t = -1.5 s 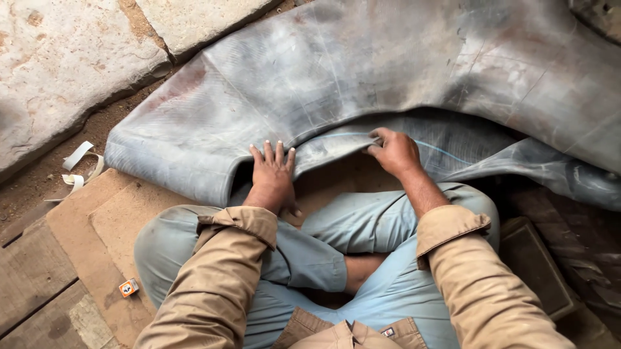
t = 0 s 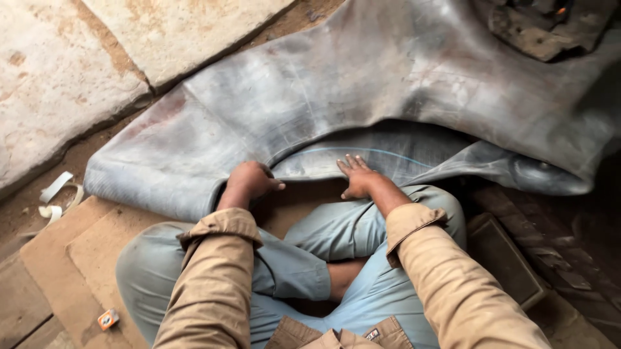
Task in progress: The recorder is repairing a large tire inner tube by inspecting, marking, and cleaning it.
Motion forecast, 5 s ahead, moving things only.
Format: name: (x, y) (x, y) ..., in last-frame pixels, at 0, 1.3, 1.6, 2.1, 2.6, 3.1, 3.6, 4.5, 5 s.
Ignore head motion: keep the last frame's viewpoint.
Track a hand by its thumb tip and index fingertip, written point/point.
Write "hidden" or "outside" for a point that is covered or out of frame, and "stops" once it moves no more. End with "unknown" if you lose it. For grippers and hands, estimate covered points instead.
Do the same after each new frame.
large gray rubber inner tube: (374, 82) (358, 92) (351, 88) (368, 91) (364, 79) (352, 51) (296, 51) (358, 86) (349, 78)
dark green rag: hidden hidden hidden hidden hidden hidden hidden (317, 141) (299, 143)
left hand: (281, 189)/(269, 180) (282, 180)/(271, 176) (278, 198)/(274, 191) (285, 193)/(271, 172) (273, 179)/(247, 156) (252, 139)/(220, 99) (238, 142)/(217, 108) (250, 168)/(246, 158) (245, 198)/(242, 197)
right hand: (343, 200)/(338, 159) (338, 175)/(338, 164) (336, 184)/(338, 168) (326, 181)/(339, 168) (355, 134)/(365, 123) (353, 121)/(345, 116) (369, 116)/(377, 110) (342, 129)/(335, 125) (316, 117)/(313, 113)

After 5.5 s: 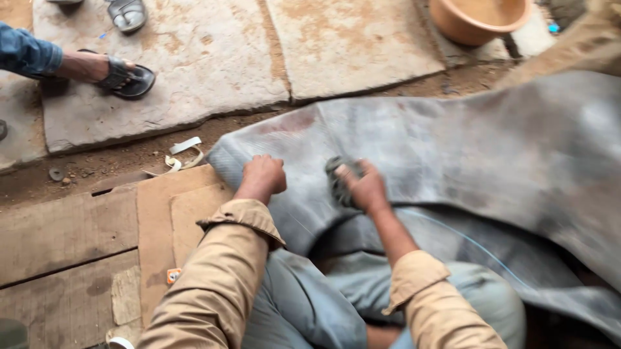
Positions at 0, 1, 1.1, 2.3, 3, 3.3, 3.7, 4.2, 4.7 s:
large gray rubber inner tube: (456, 160) (373, 104) (373, 104) (442, 127) (449, 136) (457, 132) (454, 121) (454, 139) (456, 150)
dark green rag: (341, 180) (262, 139) (296, 122) (431, 138) (402, 141) (449, 123) (414, 111) (357, 154) (443, 183)
left hand: (278, 175)/(278, 165) (252, 144)/(256, 143) (246, 146)/(250, 143) (292, 192)/(279, 146) (288, 194)/(280, 144) (288, 195)/(281, 145) (291, 193)/(282, 144) (293, 196)/(287, 145) (292, 197)/(279, 151)
right hand: (338, 171)/(355, 162) (276, 146)/(268, 140) (306, 132)/(301, 126) (430, 150)/(419, 139) (411, 155)/(398, 143) (439, 133)/(448, 120) (416, 118)/(420, 103) (347, 173)/(347, 154) (433, 195)/(437, 181)

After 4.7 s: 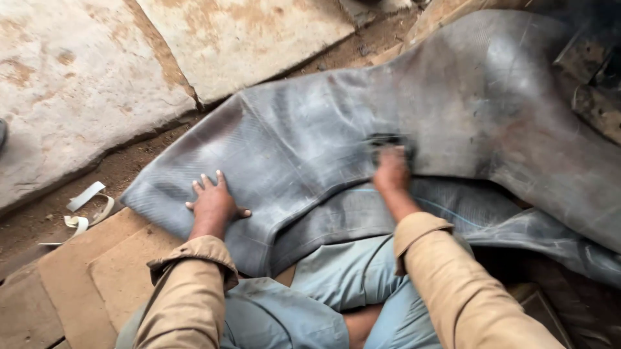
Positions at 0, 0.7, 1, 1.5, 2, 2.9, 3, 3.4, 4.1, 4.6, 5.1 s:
large gray rubber inner tube: (403, 121) (374, 110) (374, 110) (374, 110) (374, 110) (410, 102) (406, 102) (405, 103) (407, 100) (398, 107) (400, 112)
dark green rag: (390, 145) (257, 137) (203, 157) (236, 213) (315, 180) (449, 125) (444, 108) (457, 64) (435, 111) (398, 85) (412, 114)
left hand: (251, 216)/(217, 169) (204, 169)/(179, 153) (184, 148)/(162, 136) (189, 151)/(166, 138) (219, 159)/(204, 153) (297, 222)/(255, 171) (297, 224)/(254, 172) stops
right hand: (384, 160)/(385, 145) (276, 156)/(251, 139) (183, 191)/(175, 171) (263, 221)/(230, 218) (218, 216)/(208, 200) (448, 139)/(439, 128) (448, 122)/(440, 116) (452, 74)/(453, 68) (433, 119)/(430, 110) (391, 97)/(393, 87) (410, 131)/(408, 116)

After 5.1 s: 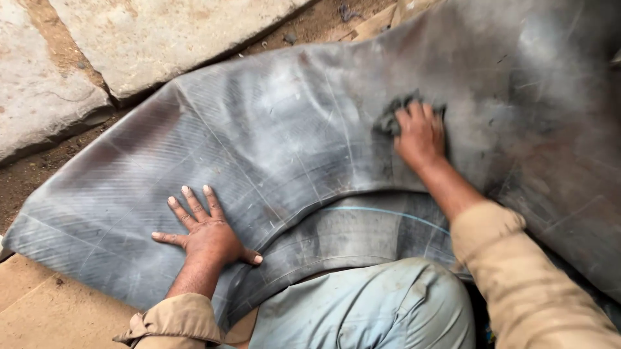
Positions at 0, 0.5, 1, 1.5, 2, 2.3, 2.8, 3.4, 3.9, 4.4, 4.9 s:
large gray rubber inner tube: (388, 136) (394, 123) (413, 134) (409, 116) (404, 115) (415, 122) (407, 117) (397, 111) (385, 107) (393, 101) (394, 94)
dark green rag: (403, 113) (402, 51) (385, 174) (587, 112) (475, 191) (562, 146) outside (380, 159) (336, 171) (256, 240) (367, 132)
left hand: (259, 261)/(203, 189) (266, 256)/(203, 185) (268, 259)/(208, 186) (269, 245)/(231, 207) (268, 240)/(232, 205) (269, 242)/(233, 206) (271, 240)/(228, 209) (271, 244)/(227, 211) (270, 245)/(225, 211) (248, 276)/(228, 221) (158, 251)/(122, 228)
right hand: (399, 135)/(397, 116) (398, 64)/(398, 49) (386, 190)/(388, 172) (576, 142)/(571, 110) (481, 209)/(484, 188) (559, 170)/(563, 152) (619, 217)/outside (355, 169)/(351, 147) (344, 190)/(329, 175) (287, 261)/(257, 234) (361, 153)/(350, 148)

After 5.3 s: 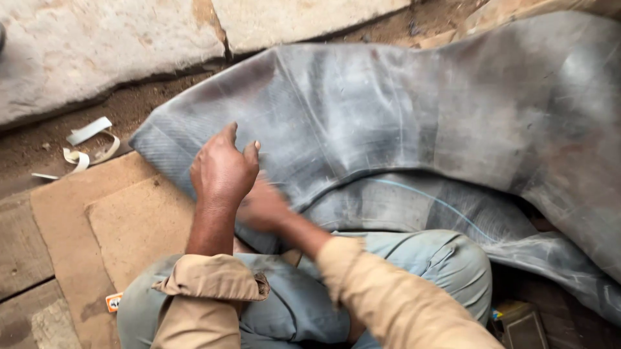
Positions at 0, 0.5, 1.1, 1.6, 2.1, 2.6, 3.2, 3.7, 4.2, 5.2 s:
large gray rubber inner tube: (441, 116) (441, 116) (441, 116) (441, 116) (435, 117) (452, 128) (477, 130) stops
dark green rag: (417, 106) (409, 76) (213, 187) (388, 149) (298, 233) (395, 201) (352, 236) (387, 198) (348, 189) (452, 203)
left hand: (254, 147)/(231, 128) (267, 148)/(243, 126) (266, 151)/(251, 135) (290, 171)/(273, 171) (294, 200)/(292, 192) (304, 205)/(301, 195) (356, 272)/(337, 261) outside (274, 242)/(259, 225) (314, 170)/(293, 143)
right hand: (232, 204)/(236, 178) (398, 93)/(406, 78) (235, 185)/(233, 161) (384, 169)/(384, 155) (304, 241)/(302, 232) (379, 214)/(379, 215) (350, 244)/(338, 232) (397, 221)/(388, 200) (367, 209)/(350, 189) (463, 213)/(464, 195)

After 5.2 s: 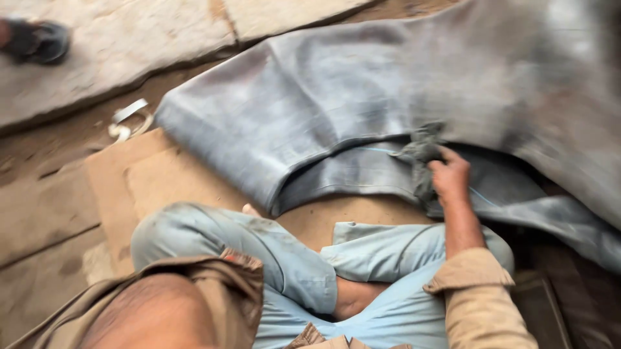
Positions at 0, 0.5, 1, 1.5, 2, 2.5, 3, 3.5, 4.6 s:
large gray rubber inner tube: (417, 82) (417, 82) (407, 80) (400, 83) (461, 90) (464, 103) stops
dark green rag: (422, 155) (425, 148) (415, 158) (423, 156) (498, 143) (435, 127) (234, 212) (282, 196) (185, 91)
left hand: (231, 98)/(213, 78) (262, 150)/(239, 144) (262, 201)/(250, 199) (246, 127)/(247, 132) (403, 193)/(409, 170) (330, 201)/(340, 186) (234, 127)/(224, 114) (169, 99)/(161, 88) (159, 81)/(156, 71)
right hand: (433, 163)/(433, 146) (430, 152)/(433, 141) (421, 154)/(422, 141) (432, 155)/(433, 145) (492, 154)/(503, 145) (431, 152)/(436, 137) (249, 221)/(237, 208) (314, 217)/(281, 195) (216, 130)/(213, 111)

